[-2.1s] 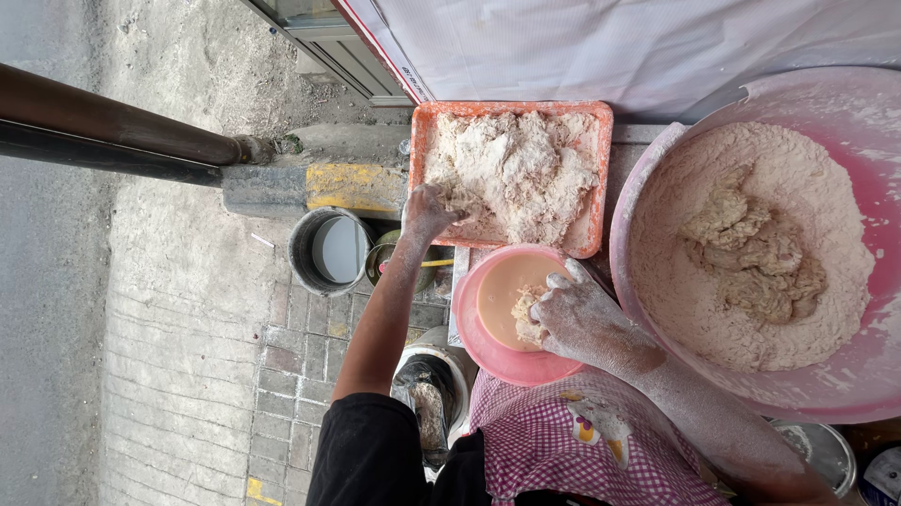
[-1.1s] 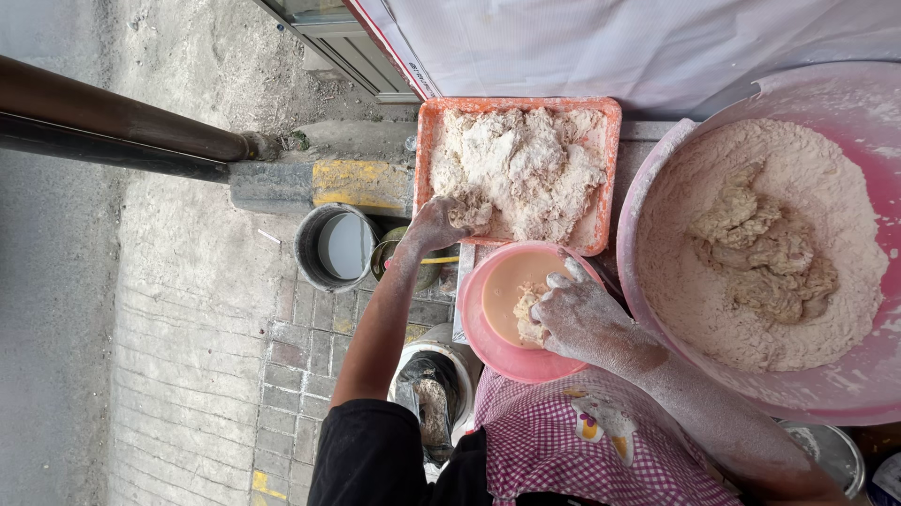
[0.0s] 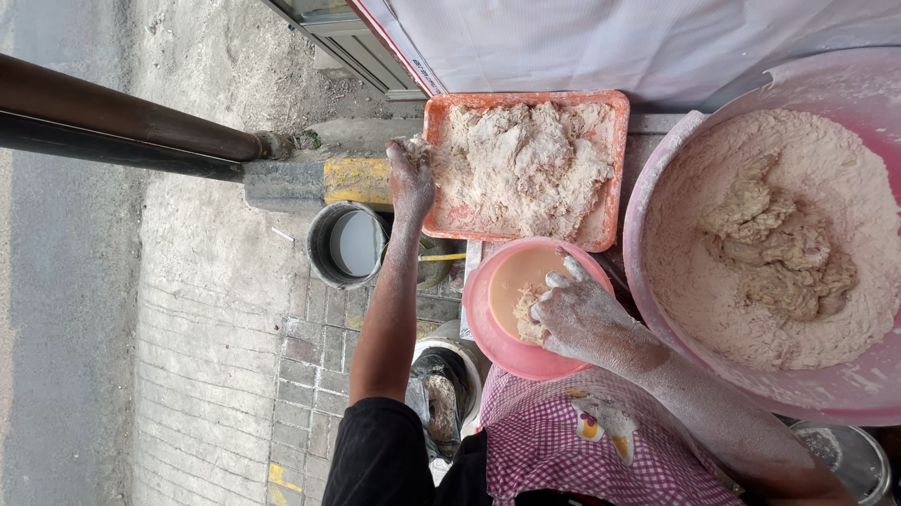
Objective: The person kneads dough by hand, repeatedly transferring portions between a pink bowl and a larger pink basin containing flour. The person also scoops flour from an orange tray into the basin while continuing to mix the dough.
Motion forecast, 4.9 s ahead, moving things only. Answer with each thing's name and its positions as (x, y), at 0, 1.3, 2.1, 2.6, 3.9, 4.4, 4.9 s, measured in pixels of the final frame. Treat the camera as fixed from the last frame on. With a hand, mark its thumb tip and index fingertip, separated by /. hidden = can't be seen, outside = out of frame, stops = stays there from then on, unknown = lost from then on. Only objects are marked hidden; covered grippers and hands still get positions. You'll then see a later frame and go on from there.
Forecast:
large floured, battered dough-like piece: (531, 315) (541, 323) (578, 334) (576, 348) (571, 348) (551, 343) (641, 313)
small floured, battered dough-like piece: (418, 152) (481, 158) (515, 222) (551, 287) (542, 294) (508, 317) (503, 317)
left hand: (421, 151)/(405, 140) (464, 150)/(461, 145) (504, 239)/(495, 219) (537, 298)/(538, 285) (532, 287)/(524, 283) (504, 331)/(493, 322) (499, 336)/(490, 311)
right hand: (542, 331)/(539, 318) (559, 345)/(549, 325) (606, 364)/(594, 331) (612, 375)/(594, 343) (602, 358)/(585, 336) (569, 349)/(562, 336) (717, 322)/(703, 313)

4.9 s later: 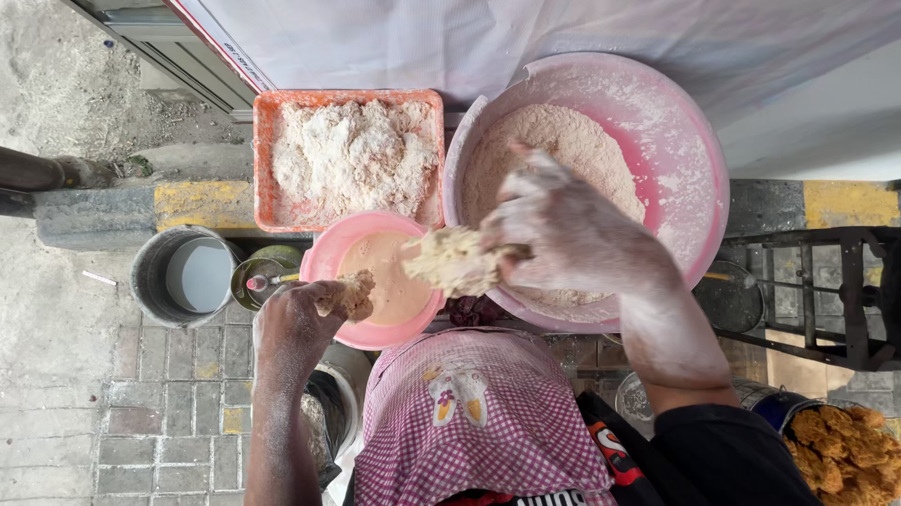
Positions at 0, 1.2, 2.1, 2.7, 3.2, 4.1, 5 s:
large floured, battered dough-like piece: (456, 260) (421, 192) (420, 171) (407, 166) (388, 157) (372, 170) hidden
small floured, battered dough-like piece: (351, 295) (367, 286) (373, 272) (377, 274) (379, 270) (367, 275) (375, 289)
left hand: (348, 315)/(339, 293) (372, 304)/(372, 301) (379, 303)/(383, 292) (384, 302)/(387, 295) (387, 299)/(389, 290) (376, 302)/(382, 287) (356, 309)/(367, 288)
right hand: (508, 259)/(498, 253) (423, 203)/(420, 197) (426, 155)/(427, 145) (381, 147)/(401, 140) (383, 150)/(379, 142) (359, 183)/(355, 163) (331, 174)/(336, 163)

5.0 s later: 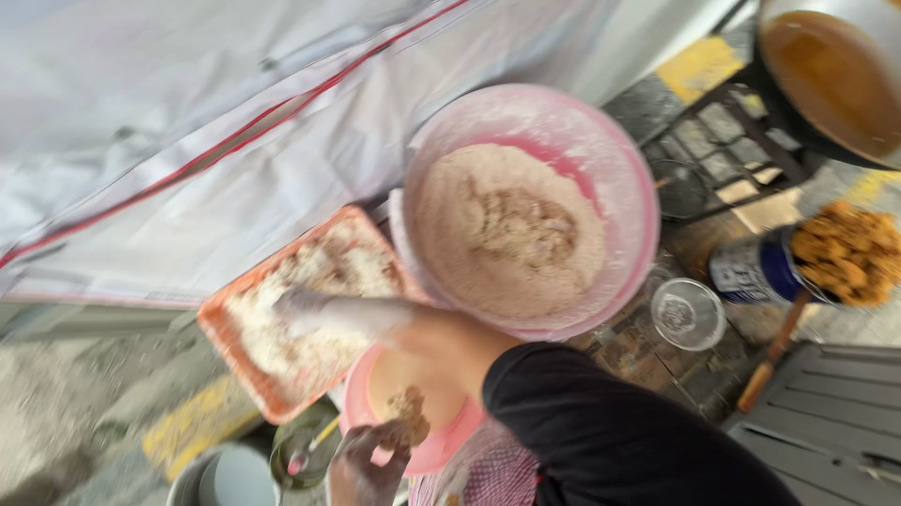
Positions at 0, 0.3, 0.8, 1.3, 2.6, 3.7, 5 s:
large floured, battered dough-like piece: hidden hidden hidden hidden hidden (341, 278) (315, 249)
small floured, battered dough-like piece: (405, 417) (379, 448) (383, 433) (377, 436) (380, 438) (371, 435) (371, 435)
left hand: (403, 448)/(398, 422) (399, 470)/(394, 448) (403, 452)/(401, 436) (399, 454)/(394, 438) stops
right hand: (289, 335)/(286, 322) (322, 306)/(321, 291) (351, 246)/(331, 226) (384, 244)/(377, 229) (348, 257)/(337, 243) (366, 298)/(344, 286) (317, 251)/(322, 235)

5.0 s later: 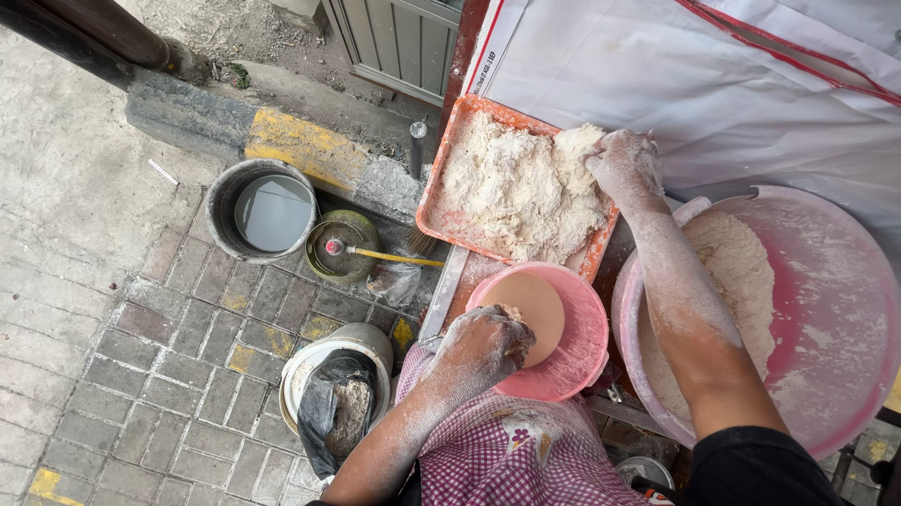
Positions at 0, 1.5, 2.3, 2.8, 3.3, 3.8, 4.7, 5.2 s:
large floured, battered dough-like piece: (577, 157) (573, 186) (557, 214) (558, 218) (551, 214) (555, 202) (579, 179) (604, 183)
small floured, battered dough-like piece: (512, 320) (528, 340) (527, 337) (526, 341) (541, 353) (542, 365) (552, 377) (538, 391)
left hand: (514, 357)/(527, 344) (521, 361)/(522, 343) (524, 367)/(535, 352) (526, 371)/(539, 359) (544, 383)/(557, 366) (544, 387)/(557, 371) (559, 402)/(562, 382) (545, 405)/(551, 381)
right hand: (580, 161)/(592, 155) (589, 171)/(576, 164) (559, 232)/(569, 215) (563, 234)/(574, 203) (546, 239)/(558, 211) (560, 222)/(566, 199) (583, 202)/(579, 159) (618, 209)/(619, 172)

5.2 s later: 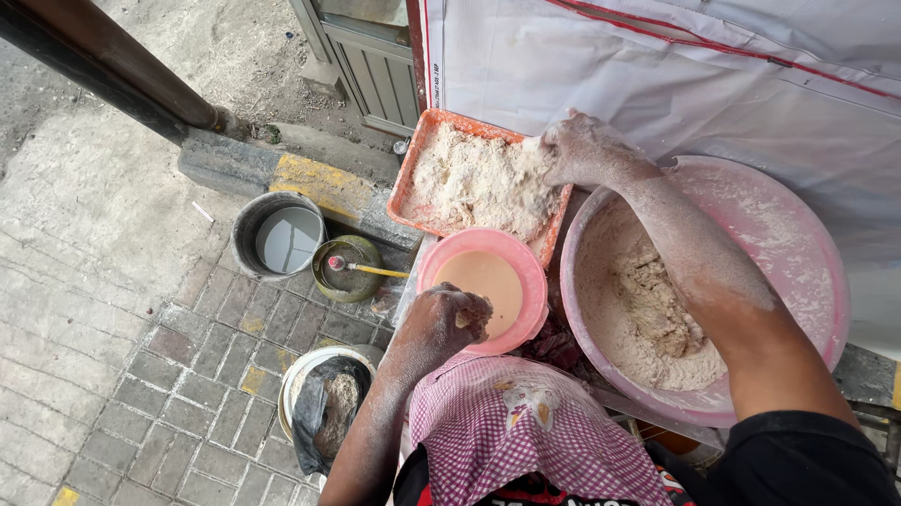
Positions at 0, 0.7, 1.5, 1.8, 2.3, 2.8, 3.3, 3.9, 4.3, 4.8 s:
large floured, battered dough-like piece: (535, 164) (492, 275) (486, 290) (483, 284) (486, 287) (509, 289) (508, 289) (496, 278) stops
small floured, battered dough-like piece: (473, 320) (450, 294) stops
left hand: (479, 332)/(484, 312) (458, 304)/(451, 281) (455, 297)/(453, 279) (452, 298)/(450, 281) (450, 301)/(448, 281) (450, 301)/(450, 284) (454, 303)/(454, 285) stops
right hand: (548, 184)/(548, 156) (528, 283)/(515, 271) (496, 297)/(494, 281) (513, 295)/(504, 277) (523, 300)/(513, 283) (555, 303)/(551, 292) (549, 305)/(542, 295) (537, 290)/(536, 286) (533, 292)/(529, 287) (529, 293)/(523, 284)

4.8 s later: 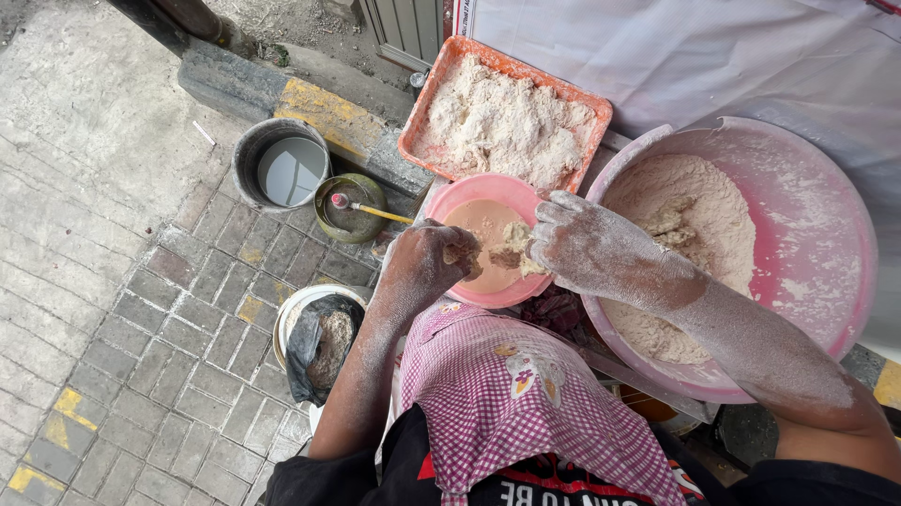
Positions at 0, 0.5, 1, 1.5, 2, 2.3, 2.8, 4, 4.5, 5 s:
large floured, battered dough-like piece: (517, 249) (517, 254) (511, 252) (507, 281) (507, 295) (510, 287) (509, 295) (501, 294) (502, 292) (521, 270)
small floured, battered dough-like piece: (460, 257) (458, 257) (456, 259) (472, 246) (664, 242) stops
left hand: (473, 272)/(470, 248) (470, 266)/(470, 249) (469, 267)/(468, 248) (511, 255)/(519, 240) (650, 290)/(708, 243) (484, 252)/(480, 227) (475, 252)/(466, 245) (467, 285)/(484, 263) (453, 277)/(473, 262) (446, 274)/(463, 252)
right hand: (553, 267)/(548, 257) (548, 273)/(547, 264) (528, 261)/(519, 245) (515, 303)/(512, 289) (520, 307)/(516, 287) (517, 311)/(512, 289) (520, 307)/(513, 296) (511, 308)/(500, 281) (515, 304)/(501, 279) (524, 278)/(520, 261)

